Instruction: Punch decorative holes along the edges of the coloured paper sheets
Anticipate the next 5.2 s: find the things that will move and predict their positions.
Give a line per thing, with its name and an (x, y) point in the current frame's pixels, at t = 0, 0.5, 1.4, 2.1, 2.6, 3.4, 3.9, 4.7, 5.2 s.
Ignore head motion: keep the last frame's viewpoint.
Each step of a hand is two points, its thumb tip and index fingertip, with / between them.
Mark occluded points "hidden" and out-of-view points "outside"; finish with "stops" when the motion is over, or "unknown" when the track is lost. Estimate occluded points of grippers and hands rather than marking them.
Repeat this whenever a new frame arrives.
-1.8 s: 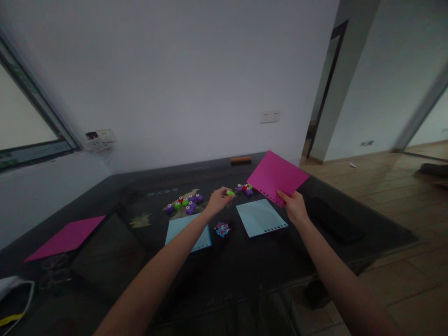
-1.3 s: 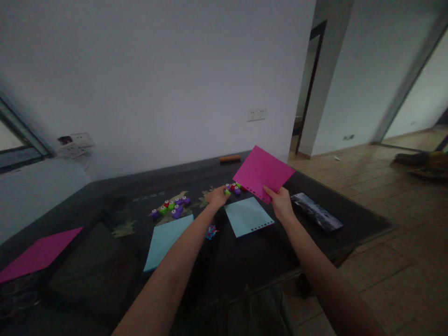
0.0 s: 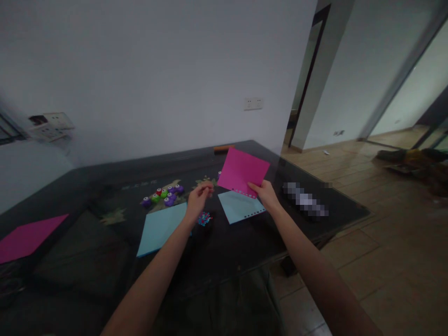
pink paper sheet: (243, 172) (231, 186) (236, 189) (239, 197) (240, 201) stops
left hand: (209, 188)/(212, 187) (215, 199)/(213, 193) (221, 204)/(223, 200) (225, 209)/(226, 203) (226, 212)/(227, 206) (228, 215)/(229, 210) (233, 218)/(231, 207) (235, 223)/(235, 211) (234, 223)/(234, 210)
right hand: (247, 184)/(247, 182) (239, 195)/(239, 192) (249, 186)/(251, 182) (251, 191)/(251, 183) (252, 194)/(251, 187) (253, 199)/(253, 193) (254, 194)/(254, 190) (253, 194)/(251, 188) (255, 192)/(252, 187)

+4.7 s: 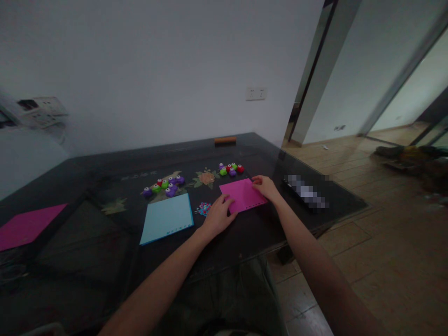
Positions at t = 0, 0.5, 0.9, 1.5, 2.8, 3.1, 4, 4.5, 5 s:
light blue paper sheet: (167, 217) (167, 217) (167, 217) (167, 217) (167, 217) (167, 217) (167, 215) (167, 214) (169, 194)
left hand: (236, 213)/(237, 201) (235, 213)/(235, 201) (235, 213)/(236, 201) (231, 203)/(232, 194) (167, 211)/(165, 199) (167, 211)/(166, 200) (167, 211)/(165, 197) (164, 205)/(163, 194) (158, 195)/(160, 191)
right hand: (254, 186)/(252, 180) (256, 184)/(253, 179) (256, 184)/(254, 179) (256, 182)/(253, 178) (179, 211)/(181, 195) (179, 211)/(178, 192) (180, 202)/(179, 194) (181, 203)/(177, 201) (186, 185)/(184, 183)

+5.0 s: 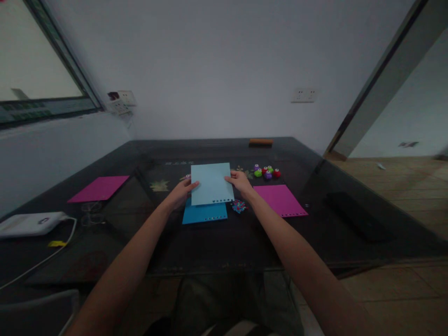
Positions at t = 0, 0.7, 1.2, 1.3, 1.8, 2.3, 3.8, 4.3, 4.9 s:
light blue paper sheet: (211, 184) (213, 178) (212, 177) (212, 177) (212, 177) (181, 163) (182, 162) (187, 163) (197, 166)
purple craft punch: (216, 174) (216, 174) (216, 174) (216, 174) (216, 174) (216, 174) (212, 175) (218, 176) (228, 178)
left hand: (200, 183)/(201, 180) (210, 197)/(209, 200) (210, 197)/(208, 201) (210, 197)/(208, 202) (208, 197)/(205, 201) (193, 178)/(191, 177) (192, 179)/(192, 181) (195, 180)/(195, 183) (204, 183)/(206, 191)
right hand: (225, 179)/(223, 176) (227, 172)/(226, 170) (226, 172)/(226, 171) (226, 172)/(225, 171) (228, 169)/(227, 170) (228, 168)/(224, 175) (207, 177)/(210, 178) (207, 178)/(211, 177) (223, 178)/(224, 179)

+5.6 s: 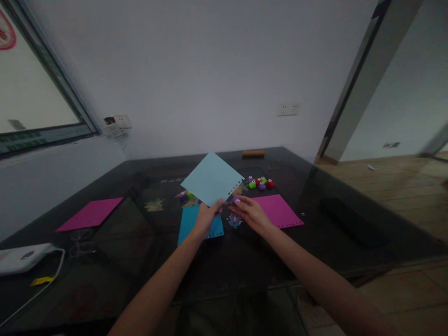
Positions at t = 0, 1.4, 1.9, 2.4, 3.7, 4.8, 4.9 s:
light blue paper sheet: (213, 179) (218, 182) (220, 184) stops
left hand: (224, 200)/(223, 200) (224, 205)/(223, 210) (226, 208)/(224, 211) (226, 207)/(224, 210) stops
right hand: (236, 202)/(237, 198) (233, 206)/(236, 201) (232, 208)/(234, 205) stops

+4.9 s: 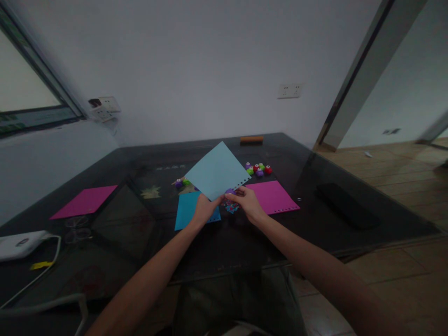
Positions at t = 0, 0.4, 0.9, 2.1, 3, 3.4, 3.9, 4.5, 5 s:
light blue paper sheet: (217, 172) (217, 171) (217, 171) (219, 170) (216, 172) (214, 170) (208, 168) stops
purple craft punch: (230, 192) (230, 192) (230, 192) (232, 191) (232, 191) (229, 191) (229, 190) (239, 186) (240, 189)
right hand: (226, 196)/(228, 191) (226, 196)/(228, 191) (226, 195)/(228, 190) (228, 194)/(230, 189) (227, 195)/(228, 189) (227, 195)/(227, 190) (230, 189)/(227, 189) (242, 178)/(233, 189) (240, 179)/(234, 192)

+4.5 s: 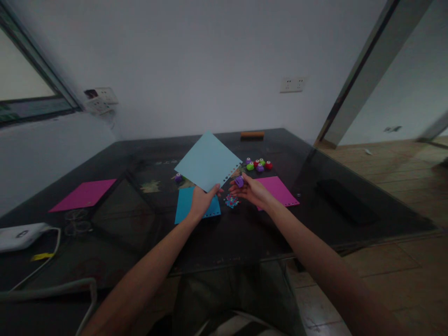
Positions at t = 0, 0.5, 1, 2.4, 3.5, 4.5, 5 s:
light blue paper sheet: (208, 162) (209, 163) (212, 164) (209, 163) (226, 171) (243, 179) (267, 175)
purple craft punch: (239, 181) (240, 184) (237, 188) (253, 163) hidden hidden hidden
left hand: (219, 184)/(219, 187) (220, 186)/(221, 191) (221, 187)/(222, 192) (216, 184)/(214, 183) (223, 191)/(223, 186) (226, 189)/(221, 178) (248, 183)/(249, 178)
right hand: (242, 173)/(233, 184) (240, 174)/(234, 187) (233, 181)/(237, 191) (248, 167)/(251, 164) (252, 169)/(251, 170) (261, 177)/(262, 175) (281, 175)/(282, 171)

